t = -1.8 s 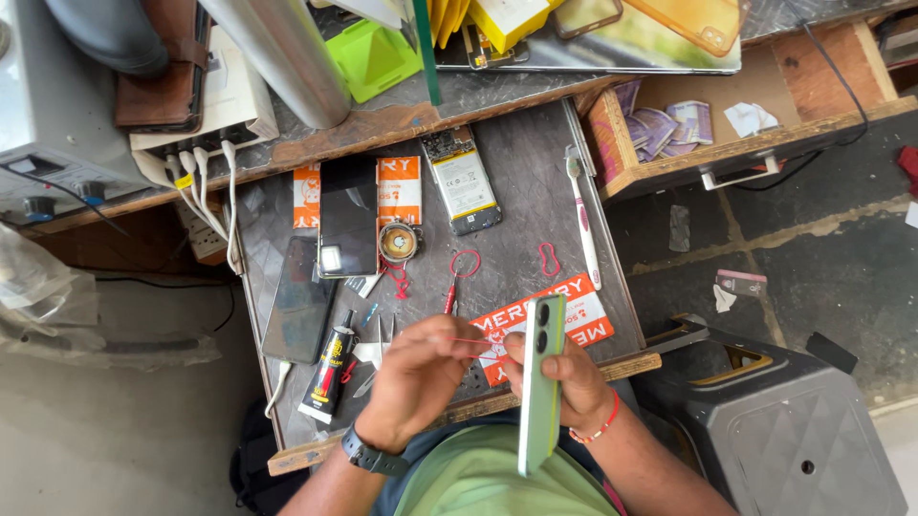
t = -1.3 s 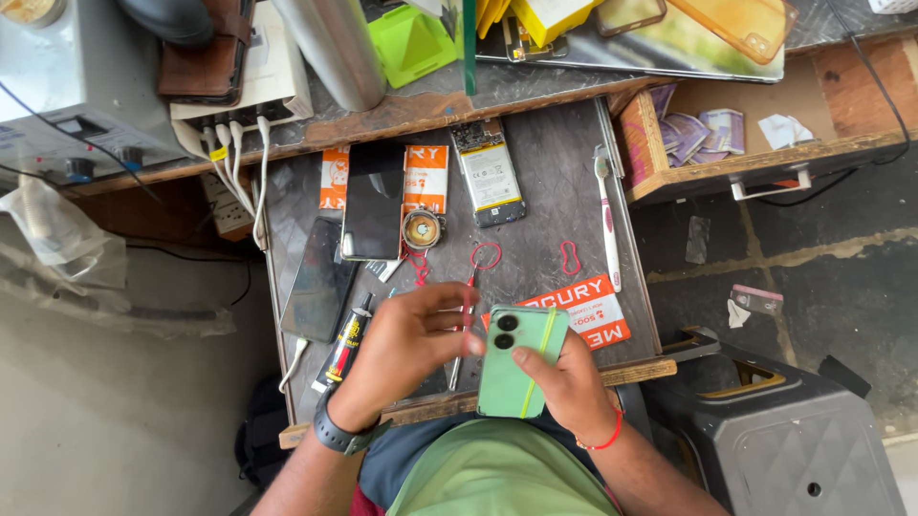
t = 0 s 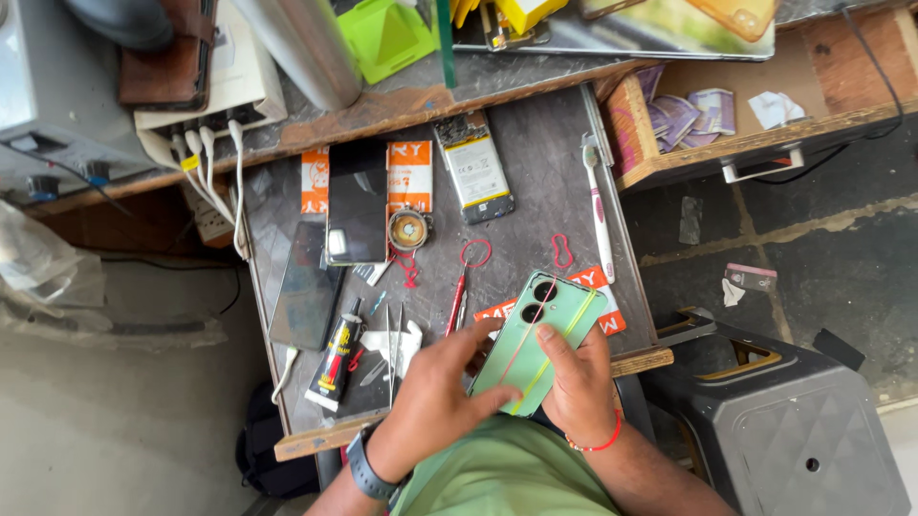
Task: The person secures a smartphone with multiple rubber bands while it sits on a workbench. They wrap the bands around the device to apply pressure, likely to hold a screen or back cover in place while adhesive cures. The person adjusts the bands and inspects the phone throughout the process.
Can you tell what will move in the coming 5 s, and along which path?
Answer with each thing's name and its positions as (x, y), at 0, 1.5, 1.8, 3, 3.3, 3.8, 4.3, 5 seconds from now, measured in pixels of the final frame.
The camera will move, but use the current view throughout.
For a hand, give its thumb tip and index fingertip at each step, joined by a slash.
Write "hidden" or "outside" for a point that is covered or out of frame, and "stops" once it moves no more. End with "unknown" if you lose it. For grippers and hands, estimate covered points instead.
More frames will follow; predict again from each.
mint green smartphone: (538, 344) (511, 388) (558, 371) (564, 378) (540, 368) (536, 356) (541, 351) (546, 344)
red rubber band: (526, 337) (490, 392) (539, 375) (561, 386) (520, 372) (512, 354) (524, 350) (522, 344)
red rubber band: (475, 252) (475, 252) (475, 252) (486, 355) (450, 332) (520, 354) (520, 366) (531, 346)
left hand: (511, 397)/(497, 323) (484, 339)/(488, 316) (491, 277)/(479, 267) (456, 346)/(458, 377) (466, 335)/(468, 315) (528, 396)/(498, 330) (520, 383)/(498, 353) (505, 427)/(499, 343)
right hand: (547, 331)/(541, 305) (510, 371)/(497, 346) (560, 353)/(547, 332) (573, 348)/(551, 343) (535, 353)/(523, 338) (533, 345)/(522, 322) (540, 342)/(528, 319) (560, 323)/(552, 288)

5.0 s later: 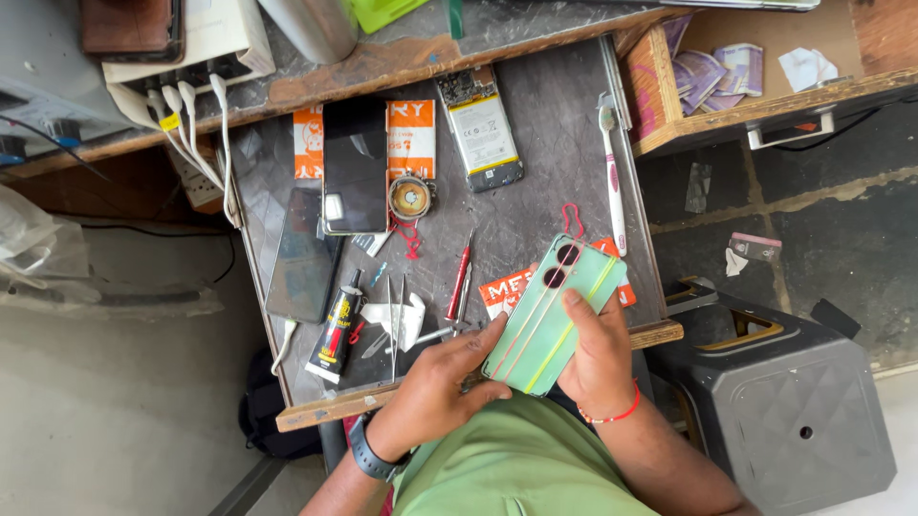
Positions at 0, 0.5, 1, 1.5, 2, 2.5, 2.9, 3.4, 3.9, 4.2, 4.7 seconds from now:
mint green smartphone: (554, 315) (546, 320) (526, 370) (533, 383) (583, 398) (619, 377) (592, 351) (551, 365) (552, 363) (548, 369) (559, 374)
red rubber band: (528, 315) (523, 320) (502, 378) (509, 387) (549, 373) (589, 359) (621, 348) (578, 358) (578, 350) (574, 353) hidden
red rubber band: (538, 318) (533, 324) (513, 381) (519, 389) (556, 375) (593, 361) (623, 350) (573, 362) (568, 356) (564, 359) hidden
red rubber band: (572, 219) (572, 219) (572, 219) (572, 219) (572, 219) (590, 220) hidden hidden hidden (513, 318) (518, 333)
left hand: (509, 400)/(505, 314) (502, 386)/(492, 304) (498, 323)/(512, 295) (512, 326)/(528, 313) (561, 231)/(536, 222) (579, 229)/(567, 204) (564, 282)/(581, 260) (524, 319)/(532, 303) (513, 332)/(511, 321) (513, 341)/(511, 336) (514, 338)/(509, 337)
right hand: (569, 294)/(561, 257) (555, 299)/(547, 261) (529, 352)/(504, 318) (594, 311)/(508, 321) (610, 376)/(575, 349) (641, 370)/(601, 344) (589, 363)/(572, 327) (546, 377)/(533, 333) (547, 371)/(535, 340) (549, 378)/(533, 335) (563, 382)/(545, 339)

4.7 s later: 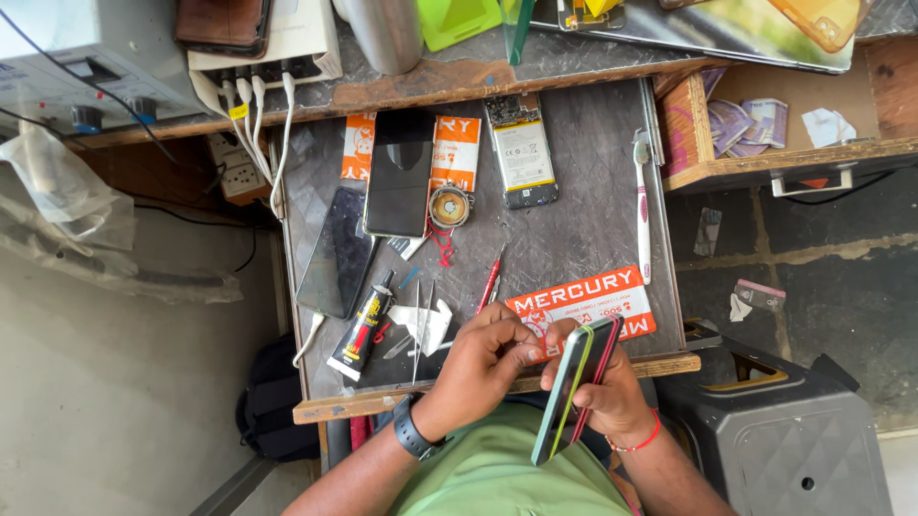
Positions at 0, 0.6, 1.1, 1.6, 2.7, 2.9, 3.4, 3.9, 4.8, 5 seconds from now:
mint green smartphone: (577, 390) (558, 395) (583, 392) (531, 373) (532, 361) (547, 364) (572, 364) (536, 356) (579, 325) (547, 345)
red rubber band: (545, 344) (539, 342) (533, 341) (529, 370) (536, 366) (543, 347) (514, 348) (534, 354) (531, 341) (506, 349)
left hand: (537, 350)/(532, 349) (537, 358)/(536, 357) (469, 354)/(492, 347) (519, 407)/(523, 328) (539, 408)/(524, 347) (515, 391)/(491, 326) (500, 354)/(538, 309) (547, 411)/(533, 337) (507, 333)/(524, 303) (499, 333)/(523, 306)
right hand: (581, 397)/(565, 355) (560, 407)/(537, 375) (587, 391)/(567, 360) (533, 385)/(528, 346) (535, 380)/(541, 361) (550, 368)/(533, 350) (581, 376)/(578, 349) (561, 376)/(561, 356) (565, 350)/(545, 318) (549, 396)/(548, 303)

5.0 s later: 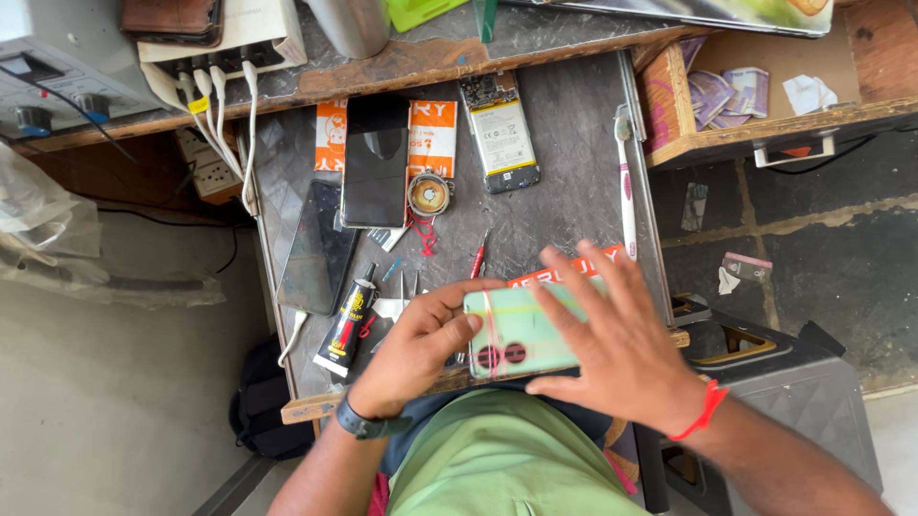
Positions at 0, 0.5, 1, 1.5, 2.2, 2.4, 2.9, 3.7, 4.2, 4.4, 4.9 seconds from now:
mint green smartphone: (534, 327) (548, 312) (530, 345) (522, 362) (522, 360) (521, 362) (529, 327) (534, 314) stops
red rubber band: (491, 333) (515, 299) (491, 342) (485, 358) (484, 357) (482, 361) (495, 319) (501, 301) stops
left hand: (484, 317)/(508, 289) (509, 350)/(487, 297) (480, 309)/(487, 286) (487, 304)/(479, 313) (482, 298)/(478, 312) (483, 302)/(476, 317) (468, 325)/(458, 286) (477, 338)/(475, 300) (484, 345)/(473, 300) (487, 352)/(470, 306) (478, 339)/(472, 291)
right hand: (537, 378)/(531, 284) (544, 355)/(557, 256) (541, 382)/(528, 289) (539, 397)/(518, 306) (538, 398)/(518, 303) (526, 400)/(514, 303) (545, 373)/(538, 267) (538, 358)/(551, 259) (535, 359)/(552, 258) (537, 360)/(550, 260) (540, 352)/(547, 260)

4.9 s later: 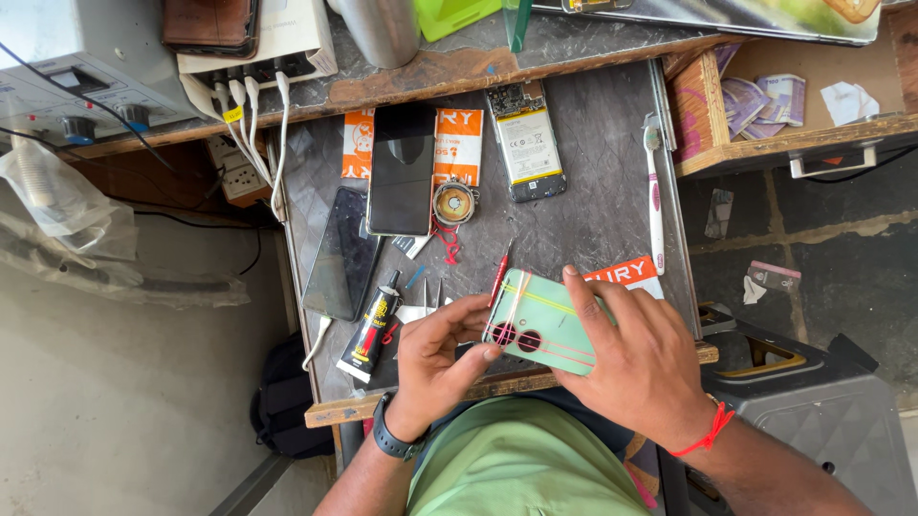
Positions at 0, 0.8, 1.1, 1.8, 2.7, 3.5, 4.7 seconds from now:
mint green smartphone: (548, 322) (540, 329) (541, 328) (587, 315) (571, 313) (549, 319) (586, 283)
red rubber band: hidden hidden hidden (619, 323) (602, 322) (575, 327) (611, 289)
red rubber band: hidden hidden hidden (607, 319) (592, 317) (565, 325) (601, 287)
red rubber band: (514, 307) (499, 314) (499, 313) (612, 244) (594, 260) (561, 253) (598, 223)
left hand: (496, 345)/(490, 297) (497, 340)/(494, 320) (499, 338)/(493, 320) (509, 356)/(509, 340) (541, 384)/(543, 334) (536, 363)/(548, 312) (523, 348)/(515, 310)
right hand: (559, 359)/(567, 268) (555, 349)/(547, 279) (549, 350)/(546, 278) (663, 345)/(539, 270) (644, 315)/(543, 276) (599, 325)/(536, 302) (631, 289)/(556, 255)

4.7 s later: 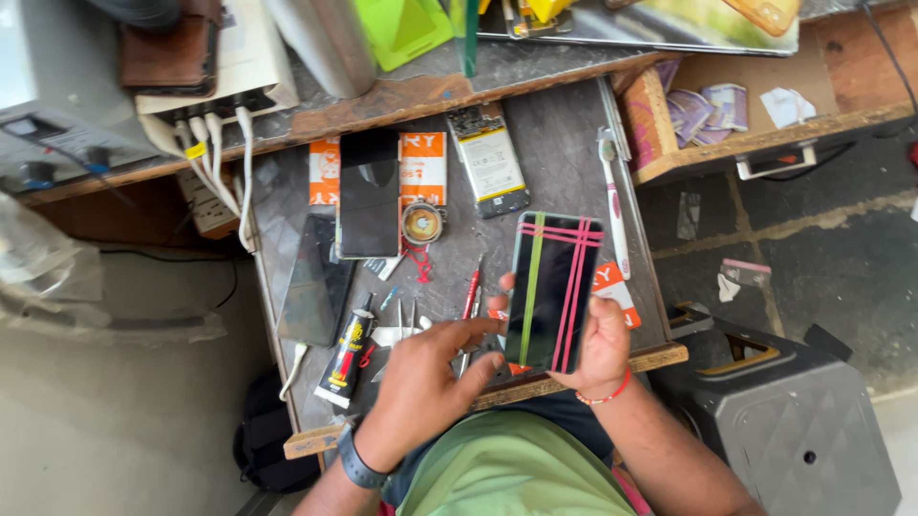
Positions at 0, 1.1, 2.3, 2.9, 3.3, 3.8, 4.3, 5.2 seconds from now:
mint green smartphone: (554, 292) (541, 308) (536, 312) (538, 313) (539, 320) (536, 336) (541, 342) (569, 299)
red rubber band: (578, 297) (567, 313) (563, 316) (563, 318) (566, 324) (563, 342) (568, 346) hidden
red rubber band: (568, 295) (560, 312) (554, 315) (556, 317) (558, 323) (555, 341) (559, 346) hidden
red rubber band: (561, 234) (544, 255) (538, 261) (540, 262) (541, 275) (539, 304) (545, 313) (617, 255)
left hand: (497, 361)/(487, 324) (469, 297)/(466, 254) (470, 300)/(474, 267) (470, 300)/(472, 269) (470, 300)/(472, 271) (470, 303)/(473, 274) (469, 306)/(472, 277) (466, 331)/(489, 309)
right hand: (596, 296)/(524, 267) (590, 303)/(511, 289) (586, 308)/(504, 287) (587, 310)/(506, 289) (589, 319)/(507, 290) (587, 338)/(501, 312) (589, 347)/(499, 316) (634, 312)/(566, 247)

